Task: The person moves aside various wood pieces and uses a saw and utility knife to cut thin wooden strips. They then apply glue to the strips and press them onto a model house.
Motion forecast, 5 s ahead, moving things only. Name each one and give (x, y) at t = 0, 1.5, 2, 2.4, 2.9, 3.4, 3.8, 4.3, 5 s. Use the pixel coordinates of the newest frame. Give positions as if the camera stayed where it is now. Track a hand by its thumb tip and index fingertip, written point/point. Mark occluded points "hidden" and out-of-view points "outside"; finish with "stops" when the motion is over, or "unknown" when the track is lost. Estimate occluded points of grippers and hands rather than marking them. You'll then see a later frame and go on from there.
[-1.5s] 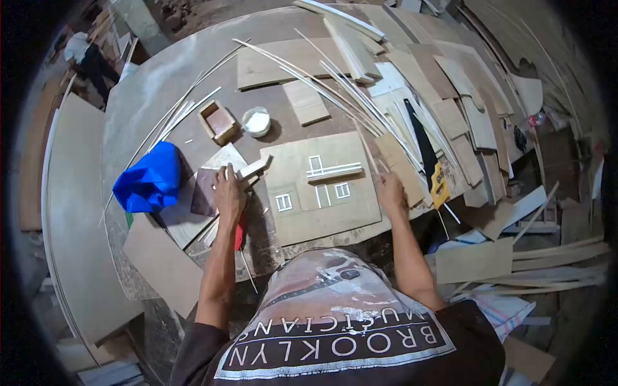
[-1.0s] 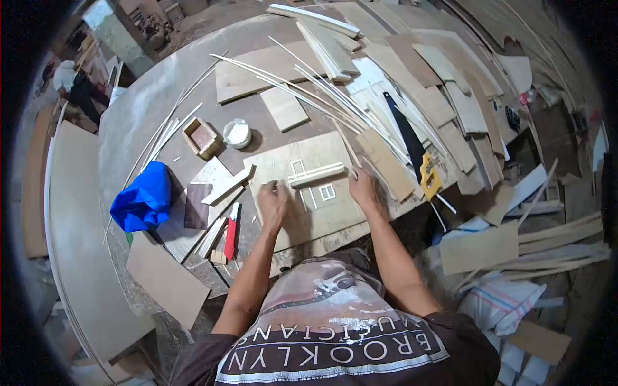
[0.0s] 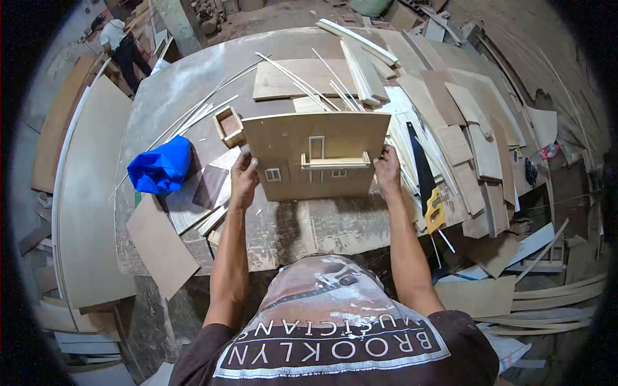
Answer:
plywood model house panel: (315, 156) (320, 199) (317, 199) (323, 205) (318, 197) stops
left hand: (257, 159)/(260, 150) (269, 192)/(271, 188) (270, 191)/(267, 184) (272, 207)/(270, 202) (266, 202)/(262, 196) (271, 210)/(270, 205) (282, 225)/(271, 220) (294, 237)/(271, 225) (295, 237)/(274, 222)
right hand: (376, 159)/(378, 146) (367, 185)/(368, 183) (363, 182)/(364, 182) (375, 199)/(376, 192) (369, 200)/(372, 190) (367, 211)/(373, 198) (391, 208)/(399, 196) (393, 208)/(408, 187) (390, 210)/(407, 188)

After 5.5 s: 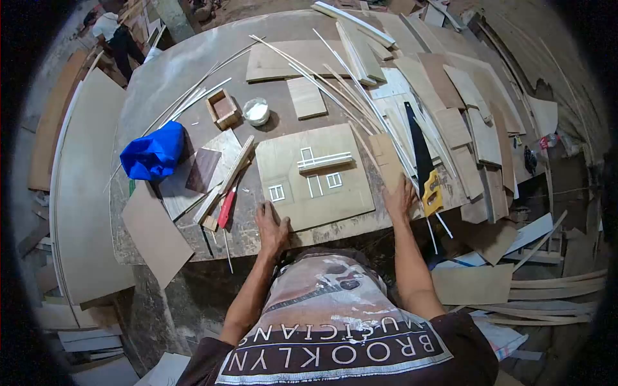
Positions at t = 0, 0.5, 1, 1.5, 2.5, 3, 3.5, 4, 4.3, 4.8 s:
thin wooden strip: hidden hidden hidden hidden hidden (301, 201) (301, 227) stops
left hand: (287, 221)/(267, 202) (295, 235)/(270, 203) (295, 236)/(271, 204) (295, 235)/(270, 209) (292, 236)/(274, 217) (277, 210)/(272, 197) (295, 210)/(286, 185) stops
right hand: (385, 189)/(403, 172) (387, 192)/(390, 180) (391, 183)/(404, 164) (407, 146)/(407, 144) (392, 65)/(389, 63) (312, 229)/(312, 214) (302, 237)/(304, 222) stops

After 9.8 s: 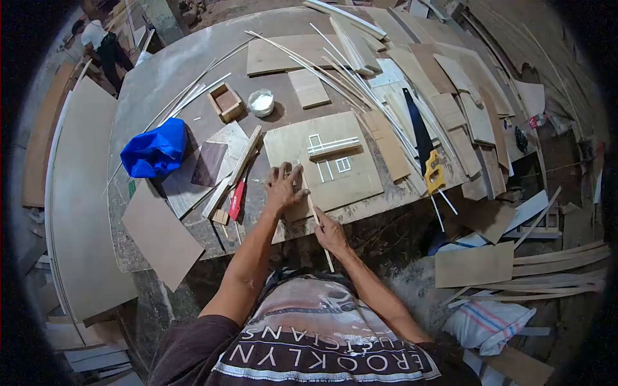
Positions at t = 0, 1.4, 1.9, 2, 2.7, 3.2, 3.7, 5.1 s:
red utility knife: (238, 197) (238, 197) (238, 197) (238, 197) (255, 211) (327, 214) (320, 218) (318, 221)
left hand: (308, 193)/(299, 167) (307, 194)/(299, 166) (301, 185)/(303, 170) (304, 193)/(301, 179) (306, 195)/(306, 180) (307, 192)/(300, 171) stops
right hand: (317, 226)/(317, 205) (320, 223)/(322, 206) (316, 162)/(311, 156) (265, 182)/(259, 175) (257, 203)/(259, 184) (321, 222)/(326, 215) (318, 225)/(319, 210) (316, 226)/(317, 211)

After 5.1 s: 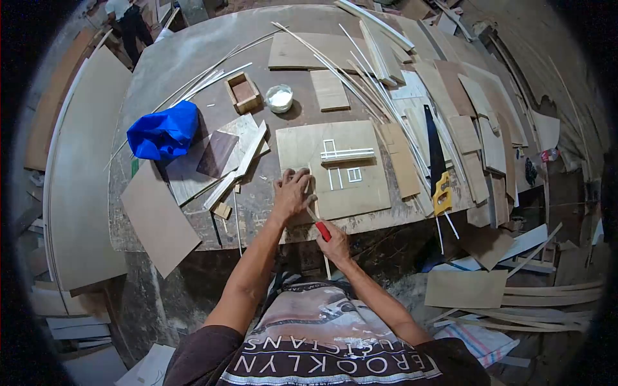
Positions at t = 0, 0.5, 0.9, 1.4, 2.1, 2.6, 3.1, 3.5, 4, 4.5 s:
red utility knife: (322, 229) (322, 229) (323, 230) (324, 230) (323, 230) (323, 231) (325, 230) (325, 230) (347, 204) (335, 193)
right hand: (319, 233)/(322, 219) (320, 235)/(322, 222) (321, 235)/(323, 220) (321, 235)/(324, 220) (321, 234)/(323, 220) (320, 235)/(322, 221) (322, 236)/(324, 220) (320, 235)/(323, 219) (347, 208)/(348, 199) (338, 196)/(343, 192)

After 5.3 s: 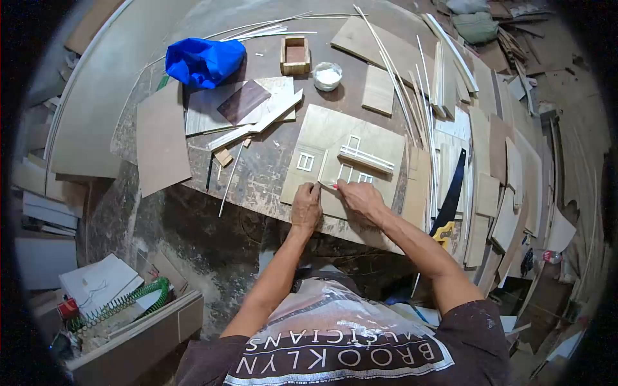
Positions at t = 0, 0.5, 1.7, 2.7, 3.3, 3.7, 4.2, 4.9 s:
thin wooden strip: (313, 207) (313, 205) (310, 211) (312, 209) (310, 211) (305, 211) (302, 221) (315, 224)
red utility knife: (337, 187) (336, 187) (336, 187) (335, 187) (338, 190) (352, 188) (374, 200) (360, 241)
left hand: (318, 194)/(318, 184) (316, 195)/(318, 188) (318, 195)/(318, 186) (318, 188)/(318, 187) (319, 192)/(318, 190) (317, 193)/(316, 191) (315, 201)/(313, 199) (338, 226)/(338, 227)
right hand: (345, 191)/(347, 188) (341, 193)/(346, 189) (345, 192)/(346, 188) (341, 191)/(344, 188) (345, 196)/(349, 193) (360, 197)/(363, 192) (363, 209)/(369, 212) (355, 230)/(356, 234)

